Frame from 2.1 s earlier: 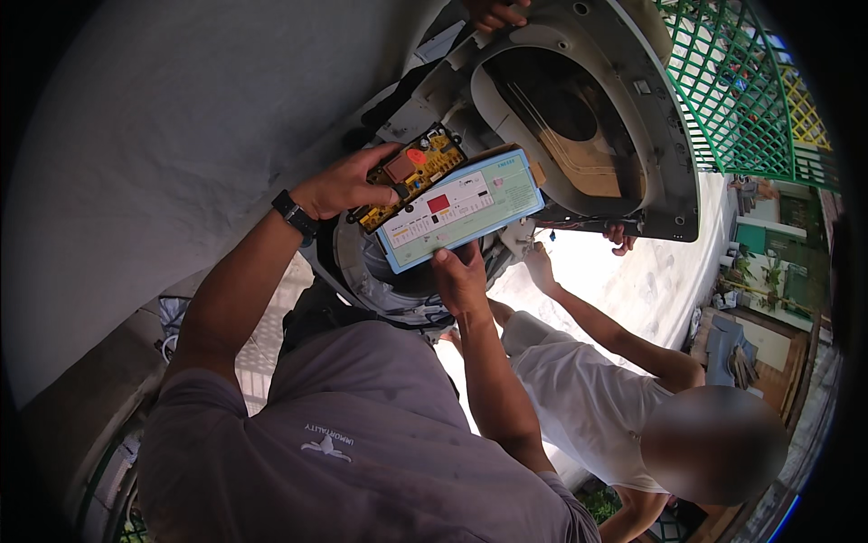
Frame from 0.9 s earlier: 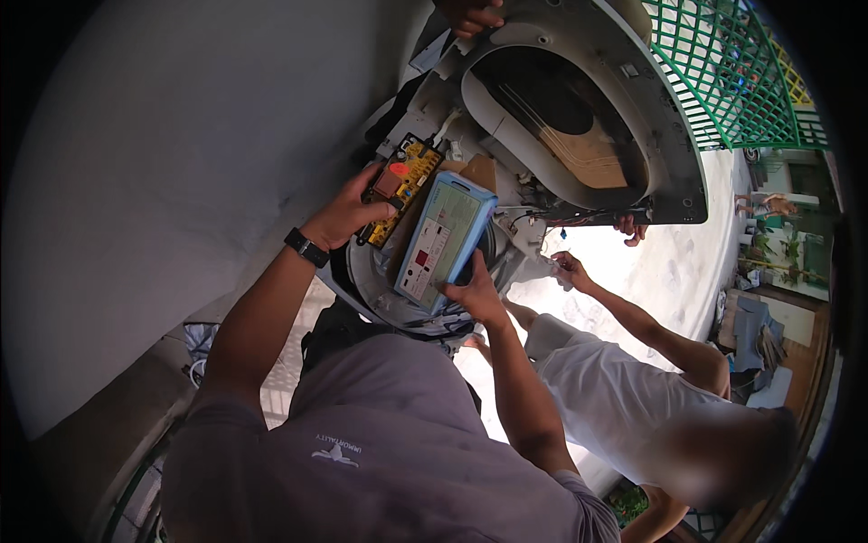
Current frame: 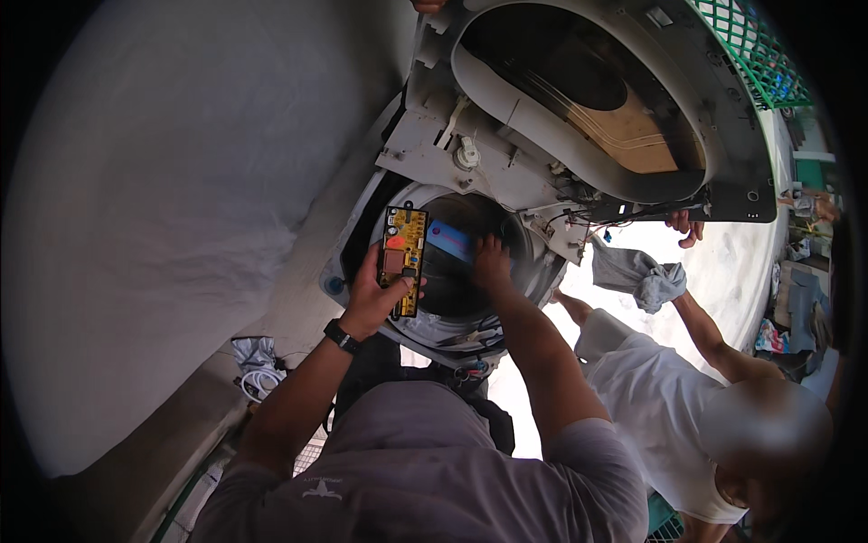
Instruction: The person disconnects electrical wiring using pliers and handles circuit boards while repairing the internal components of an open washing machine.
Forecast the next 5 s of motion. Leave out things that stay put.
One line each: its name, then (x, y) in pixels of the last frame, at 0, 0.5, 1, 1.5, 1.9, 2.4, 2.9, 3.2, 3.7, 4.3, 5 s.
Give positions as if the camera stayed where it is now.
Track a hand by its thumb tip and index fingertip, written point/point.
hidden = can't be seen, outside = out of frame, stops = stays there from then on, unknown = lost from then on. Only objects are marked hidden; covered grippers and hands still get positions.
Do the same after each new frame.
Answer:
yellow circuit board: (401, 261) (413, 251) (441, 253) (441, 256) (443, 254) (443, 253) (445, 257) (449, 254) (448, 254) (438, 212) (428, 158)
blue cardboard box: (452, 242) (400, 251) stops
left hand: (409, 279)/(403, 243) (414, 268)/(413, 233) (426, 259)/(443, 229) (431, 259)/(446, 228) (435, 255)/(448, 227) (434, 255)/(447, 234) (437, 254)/(449, 237) (440, 257)/(452, 234) (439, 257)/(452, 236) (429, 220)/(432, 188) (434, 156)/(434, 135)
right hand: (475, 268)/(482, 240) (484, 285)/(479, 272) (462, 289)/(456, 279) (461, 284)/(457, 276) (461, 289)/(456, 279) (457, 285)/(457, 279) (461, 285)/(460, 276) (464, 286)/(465, 282) (466, 286)/(464, 280) (443, 260)/(446, 248) (458, 268)/(465, 249)

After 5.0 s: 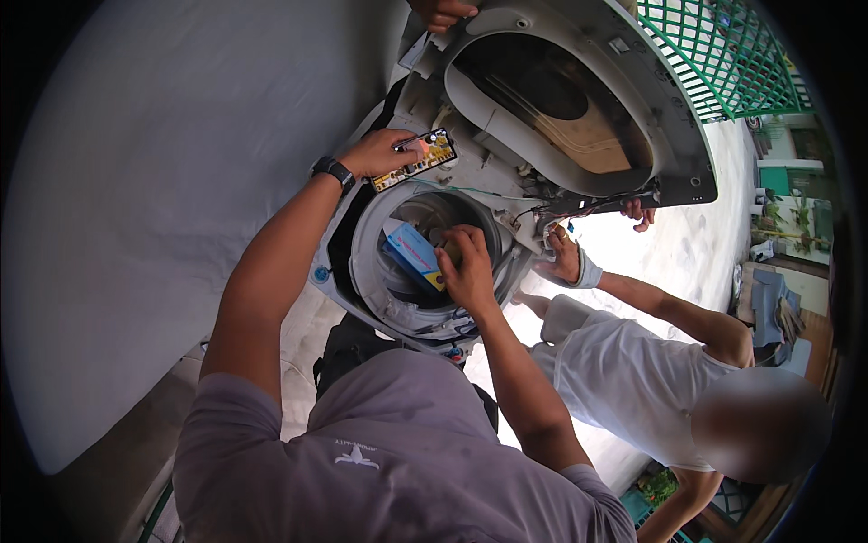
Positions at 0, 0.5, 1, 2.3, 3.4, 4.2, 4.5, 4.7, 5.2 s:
yellow circuit board: (412, 159) (426, 140) (428, 140) (422, 127) stops
blue cardboard box: (416, 254) (416, 254) (416, 254) (423, 262) (412, 251) (322, 237) (332, 233) (333, 231) (357, 225)
left hand: (418, 156)/(417, 139) (433, 144)/(427, 130) (438, 130)/(429, 125) (367, 301)/(360, 276) (399, 216)/(411, 206) (324, 213)/(329, 191) (325, 209)/(323, 184) (325, 208)/(326, 188) (358, 197)/(368, 179)
right hand: (440, 254)/(446, 237) (450, 266)/(454, 254) (452, 272)/(453, 266) (424, 271)/(444, 240) (420, 308)/(421, 266) (433, 177)/(424, 159) (428, 178)/(430, 168) (437, 181)/(438, 177) (435, 224)/(447, 209)

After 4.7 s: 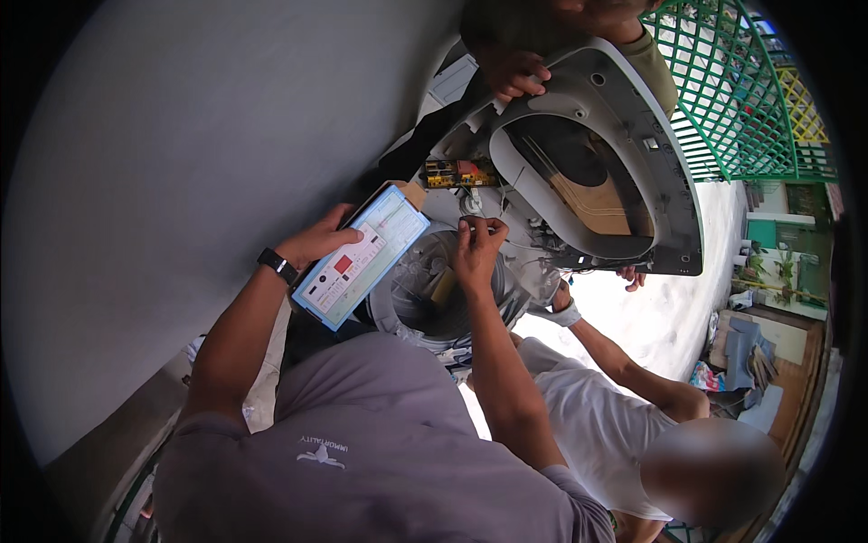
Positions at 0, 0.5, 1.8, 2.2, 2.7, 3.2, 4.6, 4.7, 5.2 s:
blue cardboard box: (361, 255) (386, 255) (391, 261) (391, 261) (391, 260) (393, 260) (386, 265) stops
left hand: (360, 235)/(358, 212) (395, 231)/(400, 212) (401, 231)/(411, 214) (402, 232)/(411, 216) (402, 232)/(411, 215) (404, 231)/(413, 215) (392, 238)/(399, 221) stops
right hand: (463, 225)/(465, 221) (459, 265)/(470, 253) (431, 275)/(468, 241) (431, 275)/(470, 240) (431, 276)/(470, 239) (432, 275)/(472, 239) (427, 278)/(462, 242) stops

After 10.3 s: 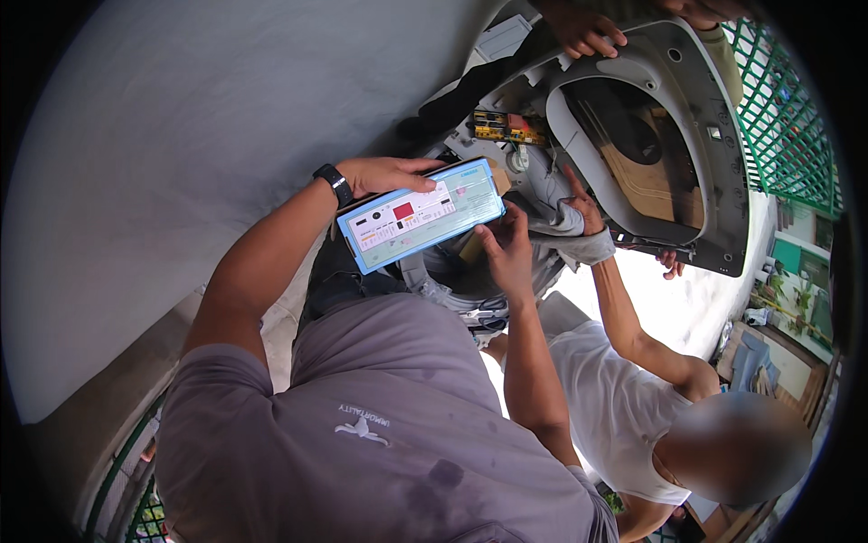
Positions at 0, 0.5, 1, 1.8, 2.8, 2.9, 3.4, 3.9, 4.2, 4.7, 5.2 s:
blue cardboard box: (422, 214) (421, 217) (421, 217) (423, 212) (418, 210) (419, 209) (425, 217) (446, 203) stops
left hand: (435, 187)/(448, 171) (430, 205)/(440, 172) (429, 205)/(438, 174) (424, 194)/(432, 178) (415, 190)/(419, 177) (415, 189)/(420, 178) (425, 197)/(427, 188) (441, 185)/(447, 177) (446, 182)/(455, 172) (444, 185)/(457, 175) (433, 192)/(444, 167)
right hand: (477, 229)/(501, 205) (477, 228)/(501, 204) (476, 228)/(499, 204) (479, 223)/(504, 201) (512, 155)/(540, 127) (514, 153)/(537, 127) (507, 226)/(505, 225) (491, 217)/(507, 209) (479, 223)/(498, 210) (466, 228)/(471, 217) (468, 228)/(465, 225)

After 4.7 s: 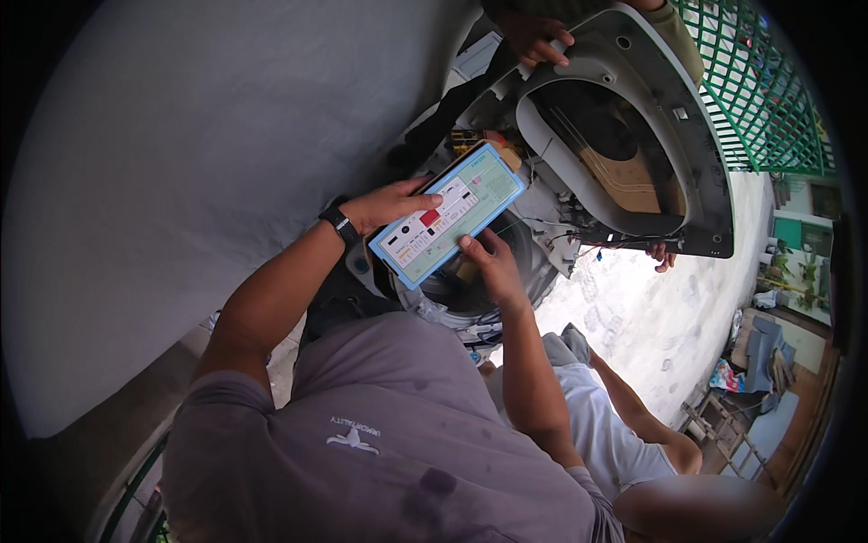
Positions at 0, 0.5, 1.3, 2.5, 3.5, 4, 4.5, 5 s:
left hand: (440, 199)/(451, 190) (430, 205)/(439, 184) (432, 201)/(447, 181) (432, 205)/(444, 184) (431, 206)/(445, 184) (392, 174)/(414, 153) (301, 475)/outside (299, 476)/(266, 487)
right hand: (464, 238)/(468, 229) (465, 238)/(463, 236) (483, 241)/(474, 244) (469, 240)/(484, 237) (471, 236)/(484, 234) stops

